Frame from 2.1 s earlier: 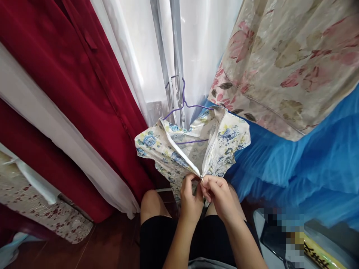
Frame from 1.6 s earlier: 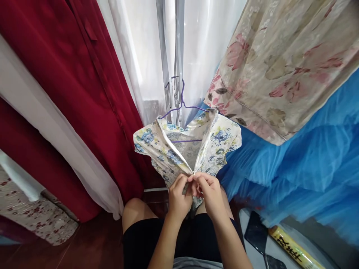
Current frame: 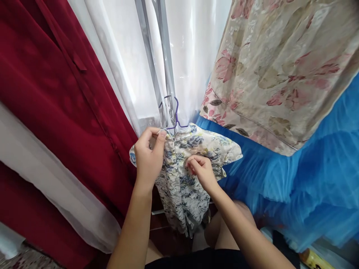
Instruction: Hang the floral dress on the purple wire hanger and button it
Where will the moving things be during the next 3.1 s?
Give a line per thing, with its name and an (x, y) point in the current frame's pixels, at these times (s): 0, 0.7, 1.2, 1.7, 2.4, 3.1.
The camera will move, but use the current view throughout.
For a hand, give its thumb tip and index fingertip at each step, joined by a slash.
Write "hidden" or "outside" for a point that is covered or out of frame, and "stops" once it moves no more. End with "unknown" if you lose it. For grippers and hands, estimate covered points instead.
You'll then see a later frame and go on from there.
white and blue floral dress: (182, 173) (183, 178) (197, 196) (216, 202) outside (185, 194)
left hand: (167, 133)/(168, 138) (126, 133)/(129, 136) (161, 187)/(161, 191) (193, 202)/(196, 205) outside/(201, 263) (141, 183)/(143, 176)
right hand: (189, 159)/(188, 167) (186, 175)/(193, 186) (214, 196)/(216, 209) (206, 200)/(195, 205) outside/(207, 258) (210, 152)/(204, 146)

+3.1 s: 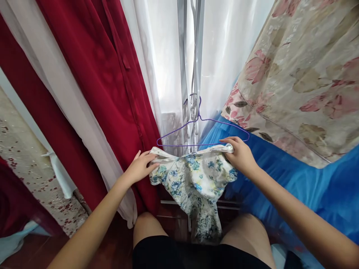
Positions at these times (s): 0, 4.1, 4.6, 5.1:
white and blue floral dress: (196, 183) (184, 180) (180, 178) (192, 175)
left hand: (159, 166)/(161, 161) (160, 183)/(172, 174) (170, 192)/(168, 185) (200, 201)/(199, 198)
right hand: (226, 150)/(221, 143) (222, 217)/(211, 219) (193, 186)/(195, 193) (196, 199)/(201, 209)

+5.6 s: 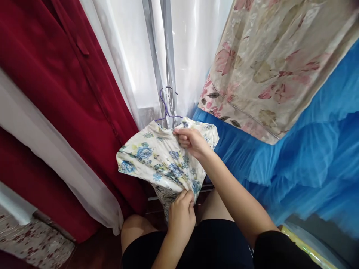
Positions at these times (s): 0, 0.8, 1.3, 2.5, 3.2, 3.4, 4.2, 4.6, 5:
white and blue floral dress: (171, 166) (174, 163) (184, 165) (208, 223) (181, 178) (182, 177) (170, 166) (179, 167) (141, 212)
purple wire hanger: (167, 116) (167, 116) (167, 116) (167, 116) (167, 116) (167, 116) (167, 116) (155, 110) (101, 151)
left hand: (187, 204)/(194, 205) (163, 132)/(165, 133) unknown
right hand: (174, 131)/(178, 138) (175, 147)/(181, 154) (178, 172)/(183, 179) (224, 209)/(220, 211) (184, 124)/(189, 131) (186, 126)/(191, 132) (205, 131)/(208, 136) (203, 104)/(209, 118) (182, 181)/(170, 164)

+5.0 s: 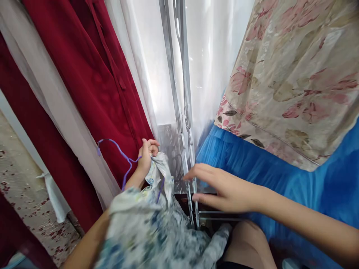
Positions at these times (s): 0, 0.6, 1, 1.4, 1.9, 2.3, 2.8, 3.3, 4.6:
white and blue floral dress: (154, 228) (190, 192) (185, 195) (192, 193) (192, 196) (199, 185) (188, 182) (193, 179) (205, 187)
purple wire hanger: (128, 164) (206, 132) (190, 140) (195, 138) stops
left hand: (146, 136)/(158, 144) (164, 163)/(178, 168) (175, 212)/(168, 200) (192, 227)/(186, 216) (184, 226)/(175, 218) (208, 216)/(202, 207) (207, 231)/(210, 237) (206, 206)/(212, 203) (153, 170)/(152, 175)
right hand: (195, 202)/(184, 182) (234, 164)/(235, 145) (227, 165)/(224, 140) (220, 196)/(219, 189) (211, 208)/(217, 225) (208, 216)/(216, 234) (206, 163)/(210, 171) (208, 147)/(213, 157) (198, 180)/(200, 188)

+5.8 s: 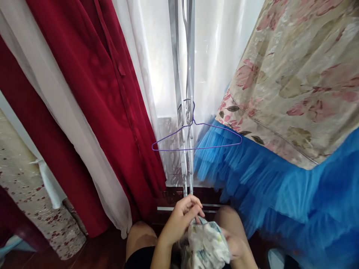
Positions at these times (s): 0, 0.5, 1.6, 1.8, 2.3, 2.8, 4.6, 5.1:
white and blue floral dress: (208, 245) (221, 222) (183, 177) (191, 173) (206, 176) (197, 180) hidden hidden
purple wire hanger: (195, 134) (195, 134) (194, 130) (194, 126) (192, 126) (192, 126) hidden hidden
left hand: (201, 206)/(203, 211) (171, 217)/(171, 226) (169, 140)/(164, 140) (173, 141)/(167, 141) (166, 142)/(167, 140) (161, 142)/(157, 150) unknown

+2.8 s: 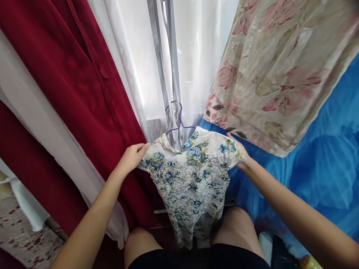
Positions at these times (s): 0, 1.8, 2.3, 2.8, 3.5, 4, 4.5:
white and blue floral dress: (191, 179) hidden hidden (171, 190) (176, 182) (184, 178) (178, 173)
purple wire hanger: (181, 126) hidden hidden (171, 139) stops

